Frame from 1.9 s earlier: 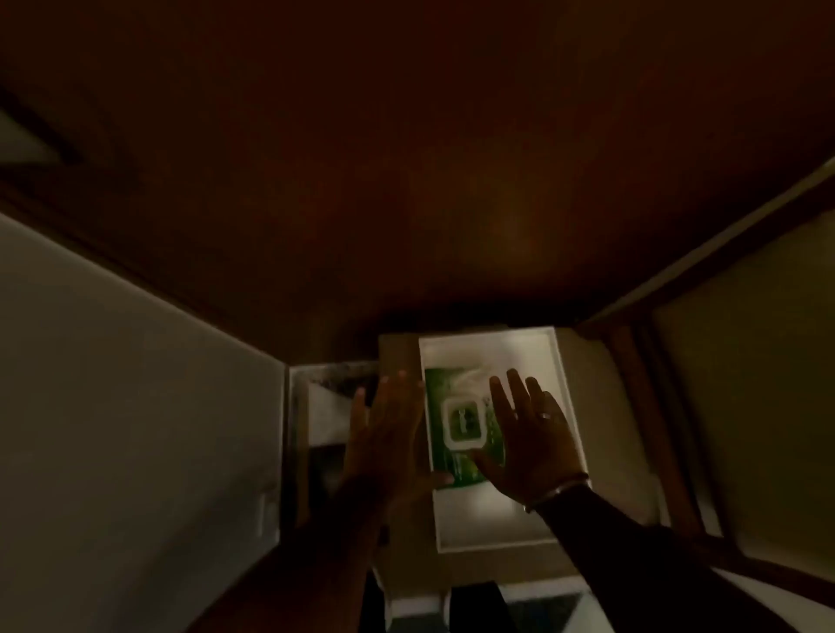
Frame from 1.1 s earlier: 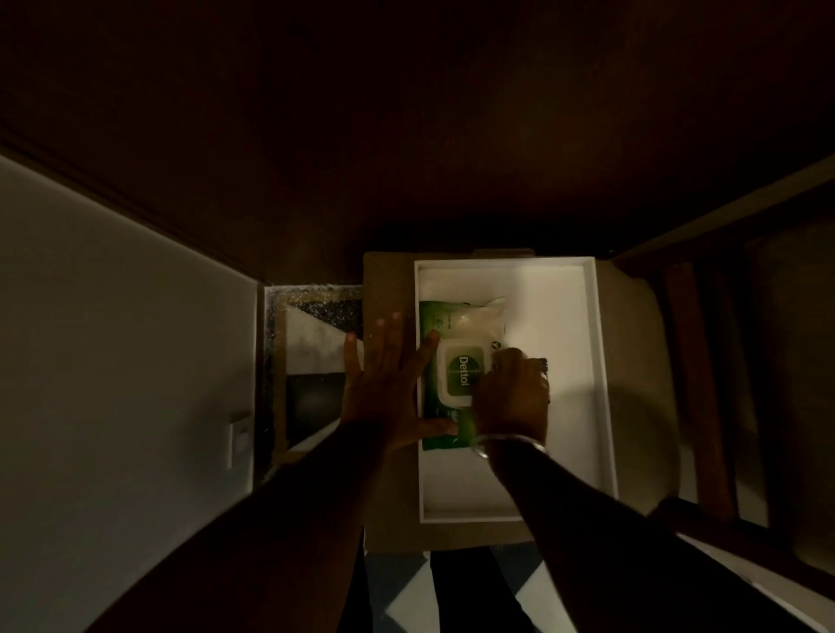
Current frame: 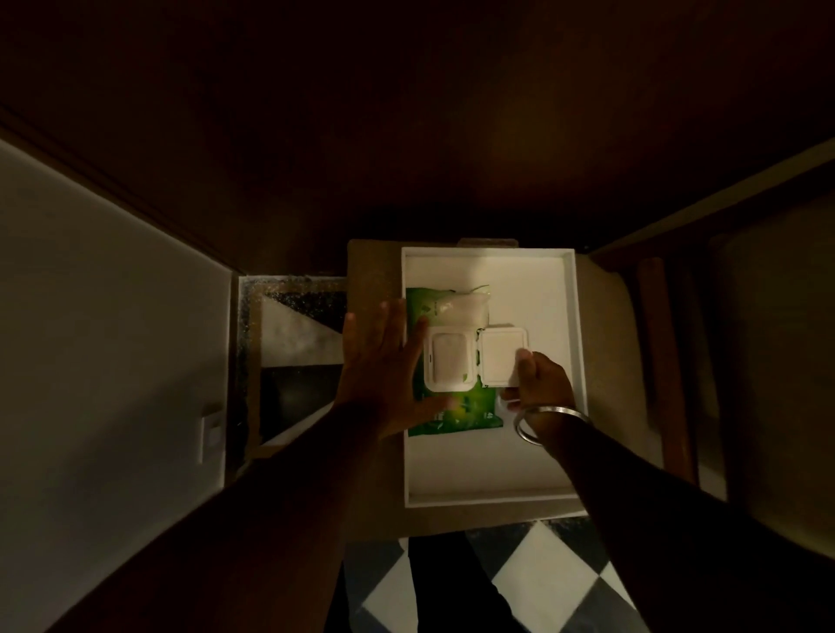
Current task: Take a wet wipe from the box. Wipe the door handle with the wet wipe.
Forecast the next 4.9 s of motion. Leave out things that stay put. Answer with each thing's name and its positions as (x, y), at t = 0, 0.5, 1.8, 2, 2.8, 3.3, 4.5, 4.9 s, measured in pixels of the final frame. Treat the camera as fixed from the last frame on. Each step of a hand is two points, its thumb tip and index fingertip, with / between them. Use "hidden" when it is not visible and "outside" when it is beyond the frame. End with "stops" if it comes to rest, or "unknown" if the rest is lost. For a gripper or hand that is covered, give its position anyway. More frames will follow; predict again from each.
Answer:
left hand: (456, 385)/(427, 311) (427, 362)/(415, 353) unknown
right hand: (522, 350)/(508, 366) (474, 360)/(474, 332) unknown

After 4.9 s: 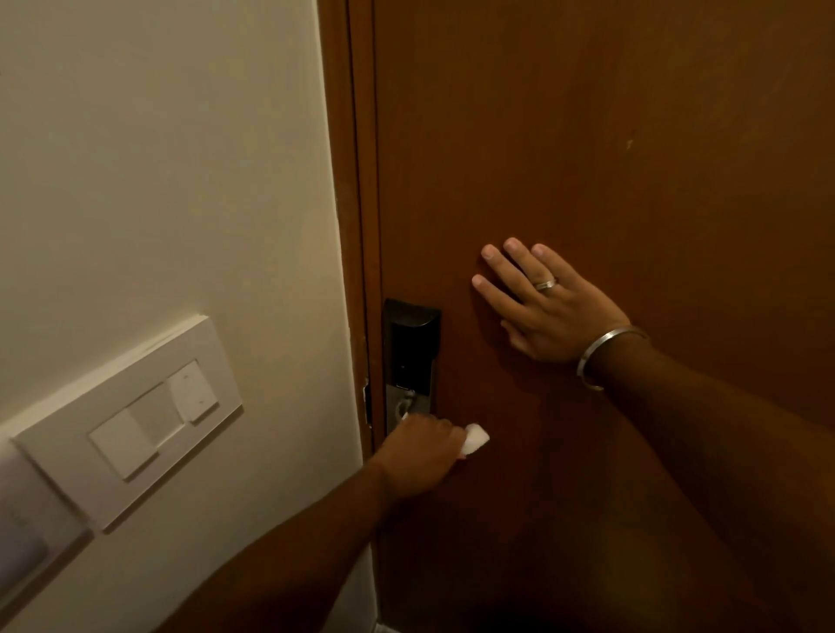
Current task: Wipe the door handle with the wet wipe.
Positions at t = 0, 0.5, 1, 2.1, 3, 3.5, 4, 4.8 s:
white wet wipe: (472, 439) (444, 442) (447, 444) (470, 442) (446, 450) (432, 442) (417, 430) (409, 415)
left hand: (454, 455)/(445, 445) (423, 451)/(432, 429) (416, 454)/(432, 417) (446, 469)/(448, 444) (422, 458)/(430, 442) (416, 457)/(421, 440) (403, 445)/(412, 413) (420, 419)/(422, 411)

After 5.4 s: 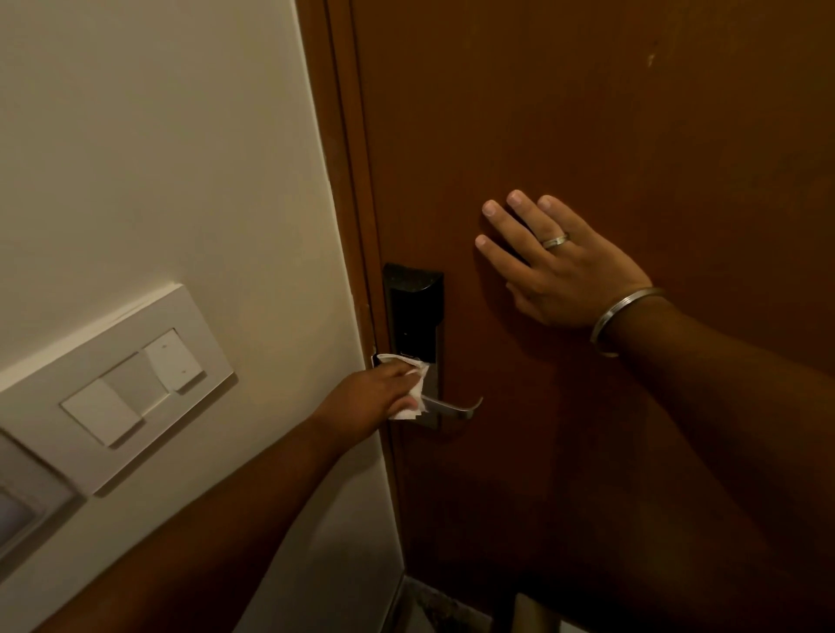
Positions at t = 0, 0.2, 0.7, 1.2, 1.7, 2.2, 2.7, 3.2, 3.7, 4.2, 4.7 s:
white wet wipe: (410, 385) (404, 382) (405, 378) (420, 369) (424, 382) (417, 382) (454, 429) (463, 412) (437, 405) (427, 408) (434, 405)
left hand: (414, 399)/(421, 374) (405, 393)/(407, 378) (403, 398)/(415, 371) (433, 423)/(432, 375) (438, 430)/(442, 385) (446, 415)/(444, 382) (463, 423)/(458, 410) (448, 425)/(435, 410) (432, 413)/(431, 401) (416, 412)/(417, 394) (412, 401)/(414, 397)

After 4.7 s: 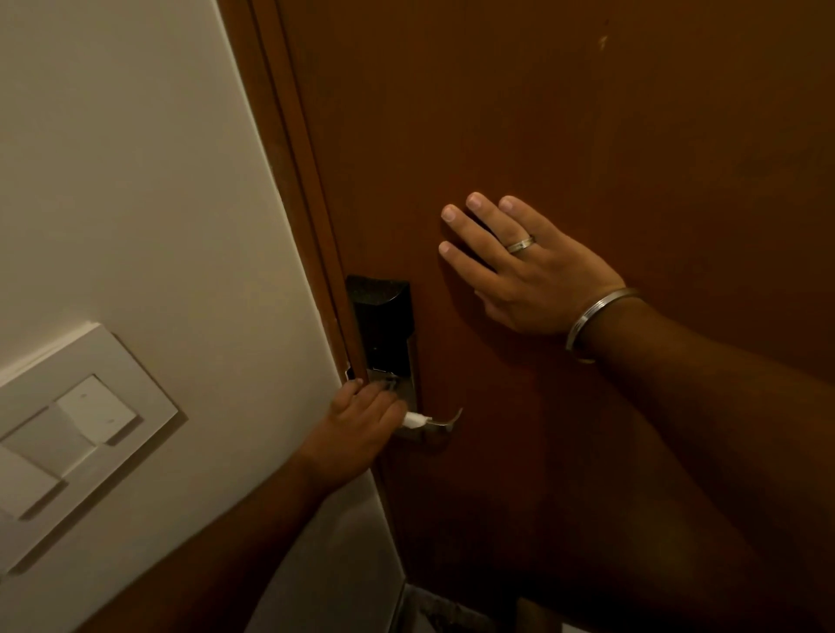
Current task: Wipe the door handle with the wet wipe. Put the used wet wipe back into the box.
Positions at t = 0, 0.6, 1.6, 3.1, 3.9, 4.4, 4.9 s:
white wet wipe: (412, 420) (402, 411) (402, 419) (454, 422) (497, 499) outside outside
left hand: (389, 418)/(391, 412) (368, 437)/(385, 393) (406, 440)/(405, 384) (442, 439)/(454, 415) (503, 467)/(514, 462) (601, 578)/(601, 569) outside
right hand: (476, 280)/(446, 225) (477, 278)/(447, 223) (476, 277)/(447, 222) (478, 279)/(448, 224) (522, 349)/(492, 310) (655, 622)/(670, 632) outside

